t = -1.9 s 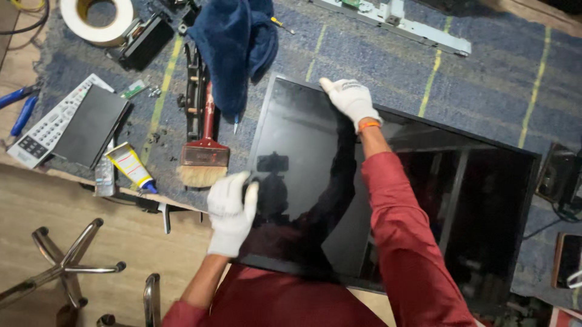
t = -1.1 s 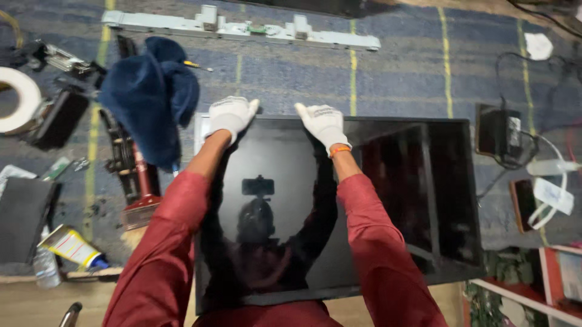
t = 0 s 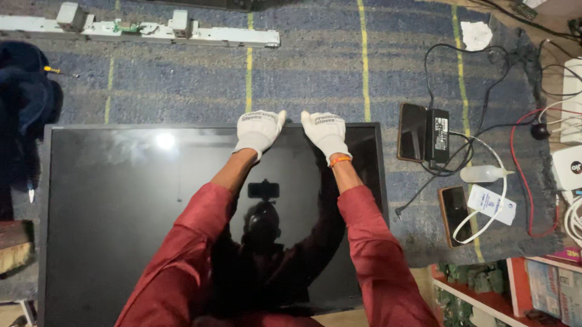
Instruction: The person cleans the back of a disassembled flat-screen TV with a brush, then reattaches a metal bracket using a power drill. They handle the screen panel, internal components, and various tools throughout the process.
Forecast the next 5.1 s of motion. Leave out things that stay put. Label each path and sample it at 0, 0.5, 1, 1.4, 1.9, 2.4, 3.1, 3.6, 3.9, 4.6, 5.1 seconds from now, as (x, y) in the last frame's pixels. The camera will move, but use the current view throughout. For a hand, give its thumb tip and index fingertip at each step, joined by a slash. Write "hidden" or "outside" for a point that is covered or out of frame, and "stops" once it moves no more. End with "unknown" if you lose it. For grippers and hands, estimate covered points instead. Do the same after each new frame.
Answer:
flat-screen TV: (216, 221) (202, 223) (209, 216) (205, 217) (202, 214) (211, 211) (205, 216) (229, 216) (222, 214) (242, 214) (241, 209)
left hand: (284, 114)/(273, 127) (318, 117)/(303, 127) (383, 122)/(363, 127) (375, 126)/(353, 129) (368, 126)/(344, 129) (332, 126)/(306, 131) (273, 115)/(245, 125) (94, 235)/(94, 226) (11, 313)/(8, 306) (54, 278)/(63, 293) (54, 169)/(78, 189)
right hand: (303, 113)/(311, 124) (340, 111)/(343, 120) (370, 144)/(366, 149) (378, 163)/(370, 168) (368, 184)/(366, 183) (371, 242)/(364, 254) (376, 280)/(369, 291) (377, 316)/(380, 309) (312, 314)/(318, 307) (297, 289)/(285, 274) (313, 283)/(305, 270)

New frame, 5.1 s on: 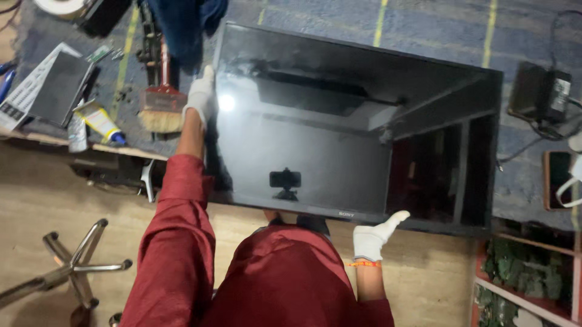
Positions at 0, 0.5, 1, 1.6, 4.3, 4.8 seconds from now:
flat-screen TV: (353, 130) (354, 134) (357, 136) (358, 136) outside outside
left hand: (212, 58)/(216, 86) (214, 37)/(214, 62) (208, 40)/(213, 69) (241, 55)/(224, 47) unknown
right hand: (406, 213)/(385, 211) (405, 213)/(383, 200) (408, 210)/(387, 196) (404, 215)/(386, 200) outside outside

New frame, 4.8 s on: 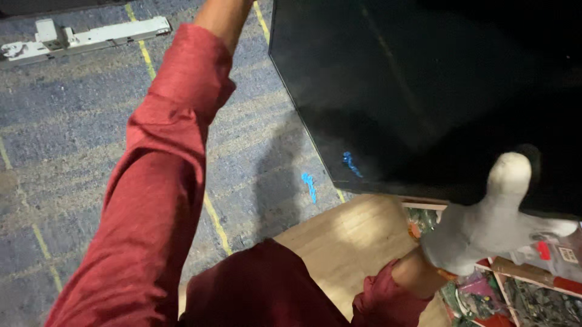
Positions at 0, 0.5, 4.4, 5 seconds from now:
flat-screen TV: (446, 82) (444, 100) (172, 112) (205, 146)
right hand: (503, 172)/(551, 176) (510, 144)/(529, 142) (255, 207)/(244, 187) (209, 239)/(184, 224)

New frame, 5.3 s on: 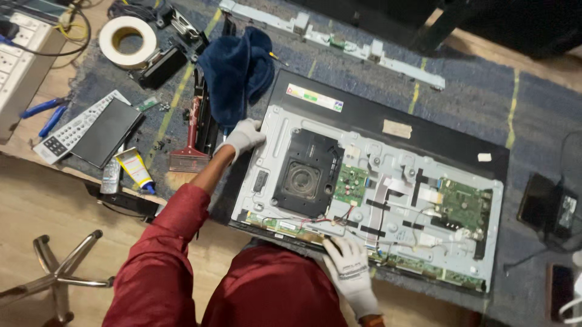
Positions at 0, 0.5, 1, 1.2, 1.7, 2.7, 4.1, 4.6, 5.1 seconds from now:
red-handled paintbrush: (190, 153) (190, 153) (190, 153) (190, 153) (190, 153) (175, 140) (328, 178) (354, 176) (305, 70)
left hand: (265, 135)/(268, 129) (260, 112)/(256, 112) (259, 138)/(261, 132) (268, 184)/(272, 177) (324, 203)/(324, 195) (184, 136)/(170, 141) (217, 188)/(219, 179) (219, 190)/(221, 180) (162, 205)/(165, 195)
right hand: (326, 258)/(326, 240) (303, 252)/(304, 240) (305, 247)/(306, 236) (300, 225)/(306, 205) (315, 323)/(296, 291) (308, 222)/(306, 207) (340, 166)/(338, 167) (340, 169)/(341, 156) (300, 79)/(302, 74)

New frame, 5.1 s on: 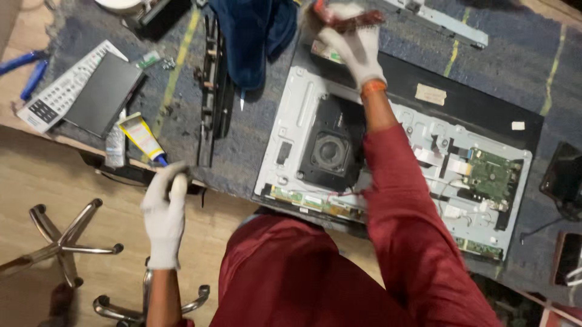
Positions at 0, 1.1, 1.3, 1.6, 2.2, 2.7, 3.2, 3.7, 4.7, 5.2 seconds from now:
red-handled paintbrush: (335, 20) (479, 114) (453, 143) (431, 178) (457, 213) (532, 160) (508, 134) (543, 240) (552, 229) (527, 214)
left hand: (181, 179)/(182, 167) (306, 181)/(304, 168) (309, 186)/(308, 174) (321, 189)/(319, 176) (339, 189)/(339, 175) (362, 199)/(359, 185) (360, 209)/(358, 196) (370, 206)/(367, 193) (373, 211)/(369, 200) (373, 213)/(367, 201)
right hand: (327, 32)/(329, 25) (442, 116)/(456, 103) (422, 139)/(435, 142) (392, 174)/(406, 150) (437, 207)/(446, 208) (497, 158)/(509, 152) (491, 138)/(504, 133) (519, 242)/(532, 246) (534, 225)/(540, 215) (518, 211)/(518, 200)

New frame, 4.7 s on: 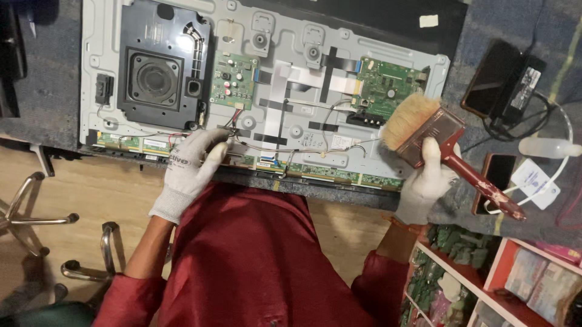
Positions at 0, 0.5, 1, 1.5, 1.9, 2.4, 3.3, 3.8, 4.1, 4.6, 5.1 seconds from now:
red-handled paintbrush: (441, 145) (415, 130) (417, 131) (368, 121) (383, 130) (280, 130) (268, 130) (289, 114) (338, 106) (298, 241) (308, 276)
long metal bracket: hidden hidden hidden hidden hidden outside outside hidden hidden (79, 186) outside
left hand: (224, 147)/(225, 135) (221, 149)/(222, 136) (221, 149)/(223, 136) (203, 126)/(205, 113) (195, 94)/(200, 82) (176, 25)/(184, 10) outside unknown
right hand: (429, 144)/(441, 130) (410, 128)/(421, 117) (415, 129)/(421, 121) (374, 116)/(374, 107) (384, 124)/(385, 114) (265, 125)/(278, 115) (257, 130)/(270, 113) (279, 112)/(292, 96) (320, 103)/(327, 79) (234, 242)/(231, 210) (275, 275)/(272, 268)

